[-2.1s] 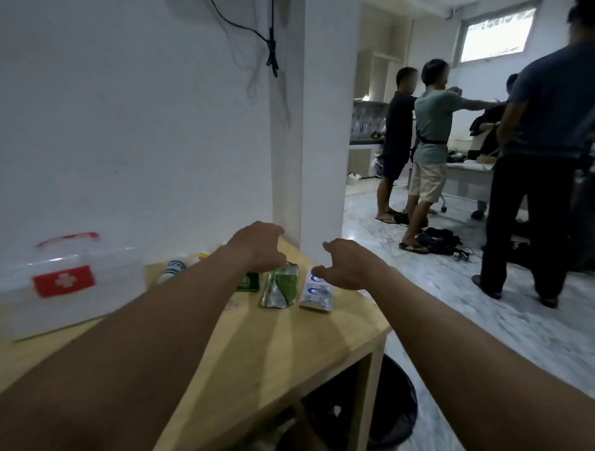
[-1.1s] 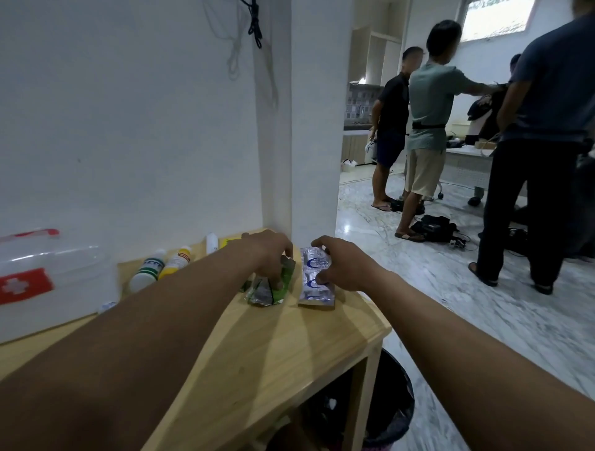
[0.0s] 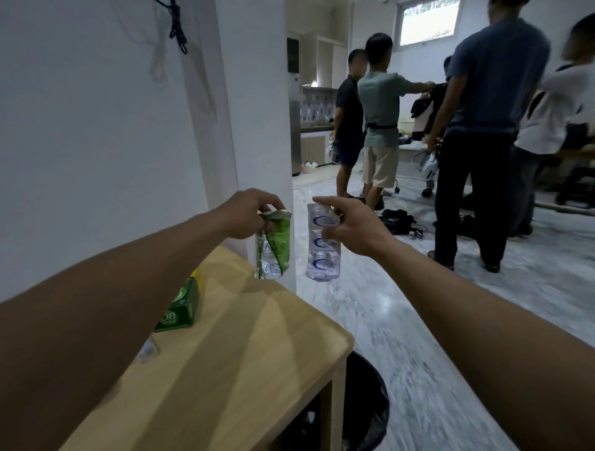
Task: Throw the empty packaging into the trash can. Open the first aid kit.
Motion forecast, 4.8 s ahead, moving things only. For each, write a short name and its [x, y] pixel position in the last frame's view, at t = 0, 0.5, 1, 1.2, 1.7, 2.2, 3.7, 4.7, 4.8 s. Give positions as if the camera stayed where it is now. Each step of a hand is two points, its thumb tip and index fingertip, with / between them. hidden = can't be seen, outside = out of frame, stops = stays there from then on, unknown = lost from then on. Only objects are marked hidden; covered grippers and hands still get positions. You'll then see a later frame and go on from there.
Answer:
green and silver foil packet: [273, 245] [314, 249] [325, 290] [324, 311] hidden hidden hidden hidden hidden
silver and blue pill strip: [324, 243] [348, 266] [351, 321] [350, 337] hidden hidden hidden hidden hidden
left hand: [270, 228]/[283, 213] [310, 235]/[324, 221] [322, 280]/[334, 276] [324, 302]/[336, 293] [327, 274]/[324, 267] [253, 225]/[246, 201] outside outside outside
right hand: [326, 236]/[316, 198] [351, 263]/[343, 234] [357, 316]/[349, 294] [355, 331]/[350, 311] [347, 293]/[350, 286] [288, 223]/[298, 205] outside outside outside

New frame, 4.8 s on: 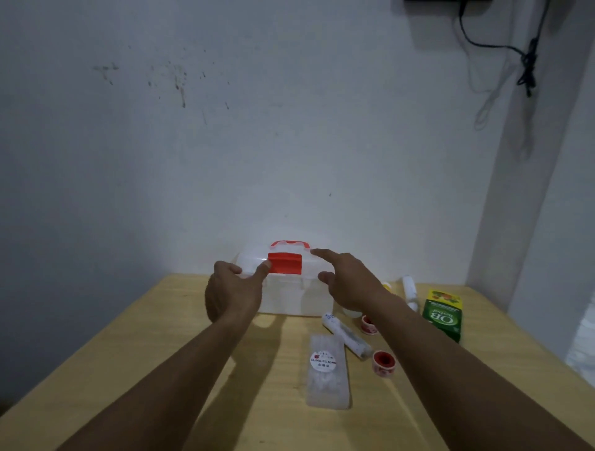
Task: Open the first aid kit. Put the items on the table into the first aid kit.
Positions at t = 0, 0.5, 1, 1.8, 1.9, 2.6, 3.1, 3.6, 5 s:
first aid kit with clear lid and red latch: [286, 277] [283, 276] [283, 262] stops
green and yellow medicine box: [443, 314] [443, 314] [443, 314] [443, 314] [443, 314] [437, 337] [444, 305] [346, 241] [299, 276]
left hand: [267, 259]/[239, 272] [263, 252]/[235, 250] [238, 218]/[228, 209] [252, 221]/[232, 198] [261, 228]/[243, 208] [284, 269]/[279, 253] [284, 269]/[278, 253] [263, 261]/[253, 246] [262, 262]/[257, 250]
right hand: [322, 273]/[313, 247] [318, 267]/[329, 242] [323, 214]/[334, 215] [313, 230]/[324, 206] [318, 231]/[331, 206] [412, 314]/[427, 306] [439, 302]/[459, 302] [353, 235]/[370, 229] [312, 257]/[311, 249]

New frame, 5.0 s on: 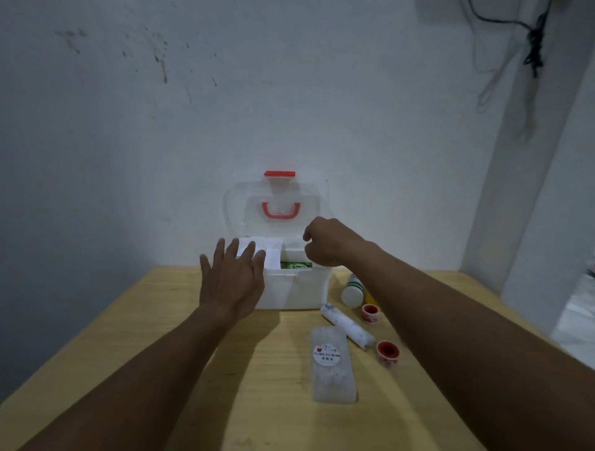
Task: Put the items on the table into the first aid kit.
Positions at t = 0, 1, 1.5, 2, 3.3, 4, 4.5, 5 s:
clear plastic case with round label: [333, 364] [308, 345] [326, 256] [306, 256] hidden hidden hidden hidden
yellow bottle with white cap: [370, 299] [370, 299] [370, 299] [370, 299] [370, 299] [370, 299] [379, 296] [349, 227]
left hand: [258, 252]/[251, 240] [266, 269]/[256, 247] [261, 255]/[254, 243] [260, 256]/[262, 244] [262, 254]/[260, 241] [279, 262]/[275, 246] [278, 263]/[276, 245] [270, 254]/[266, 240]
right hand: [310, 246]/[309, 238] [309, 378]/[322, 354] [341, 267]/[368, 255] [317, 261]/[324, 243] [311, 229]/[309, 237] [380, 283]/[382, 277] [371, 283]/[382, 277] [338, 221]/[349, 191]

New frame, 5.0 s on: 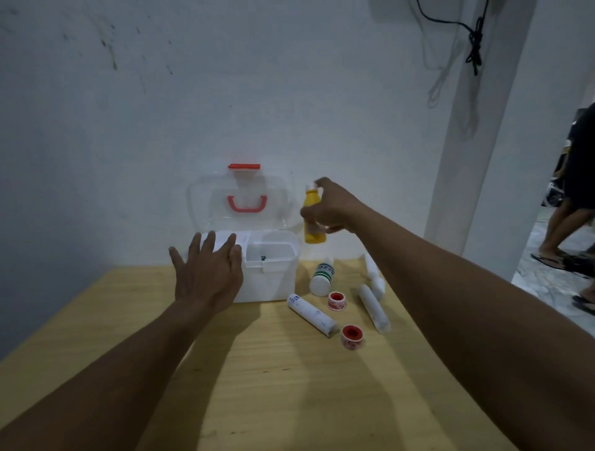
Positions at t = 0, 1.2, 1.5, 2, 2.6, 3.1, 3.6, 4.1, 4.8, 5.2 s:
yellow bottle with white cap: [313, 217] [284, 244] stops
white bottle with green label: [323, 277] [323, 277] [323, 277] [331, 247] [277, 233] [282, 246] stops
small white gauze rolls: [374, 274] [374, 274] [374, 274] [374, 274] [374, 274] [374, 274] [374, 274] [378, 286] [369, 275] [332, 227]
left hand: [235, 246]/[232, 233] [235, 250]/[235, 240] [236, 248]/[236, 237] [241, 252]/[240, 242] [240, 253]/[240, 241] [240, 252]/[239, 239] [239, 252]/[238, 242] [238, 253]/[239, 246] [239, 253]/[240, 246] [231, 249]/[230, 235]
right hand: [303, 212]/[313, 182] [302, 214]/[312, 216] [315, 258]/[328, 255] [322, 233]/[334, 232] [269, 229]/[275, 198] [274, 238]/[279, 225] [355, 232]/[358, 236] [371, 286]/[381, 279] [359, 280]/[365, 273] [329, 237]/[341, 227]

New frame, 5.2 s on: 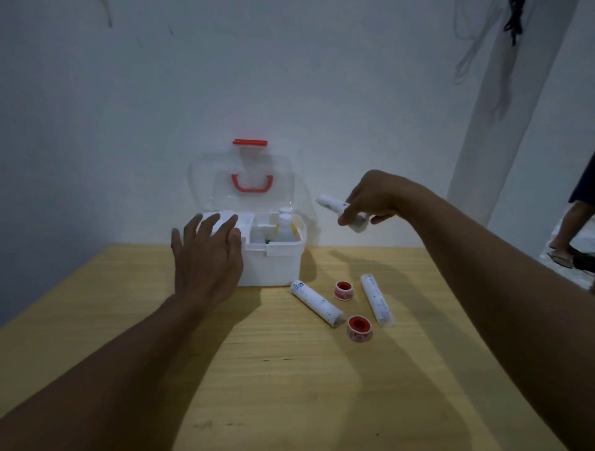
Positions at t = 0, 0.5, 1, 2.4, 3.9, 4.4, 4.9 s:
small white gauze rolls: [342, 211] [277, 233] [268, 237] stops
two red and white tape rolls: [359, 328] [359, 328] [359, 328] [359, 328] [362, 320] [269, 209] [208, 210]
left hand: [233, 231]/[232, 216] [228, 233]/[228, 218] [228, 234]/[230, 219] [233, 235]/[229, 220] [223, 226]/[219, 210] [213, 233]/[193, 215] [213, 235]/[187, 214]
right hand: [339, 223]/[351, 212] [291, 238]/[278, 217] [266, 240]/[265, 223] [358, 283]/[366, 276] [352, 311]/[349, 303] [256, 204]/[253, 193] [209, 211]/[199, 203]

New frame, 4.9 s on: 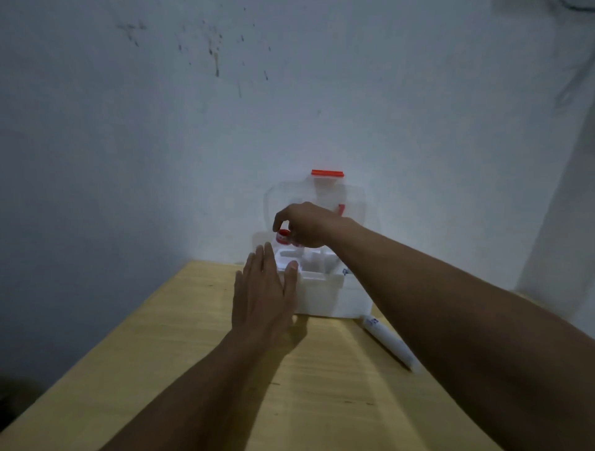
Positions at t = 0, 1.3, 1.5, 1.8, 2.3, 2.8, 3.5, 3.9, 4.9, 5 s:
two red and white tape rolls: [285, 237] [293, 251] stops
two wrapped bandage rolls with blue print: [390, 341] [390, 341] [390, 341] [390, 341] [413, 336] [390, 252] [344, 264] stops
left hand: [294, 262]/[268, 240] [313, 267]/[308, 243] [318, 276]/[314, 248] [320, 277]/[314, 250] [317, 277]/[313, 250] [304, 269]/[301, 248] stops
right hand: [286, 237]/[276, 229] [359, 241]/[353, 232] [399, 263]/[404, 266] [399, 325]/[441, 332] [409, 333]/[438, 345] [402, 268]/[401, 244] [357, 268]/[345, 243] [345, 259]/[339, 246] [364, 264]/[360, 268] [360, 263]/[359, 266]

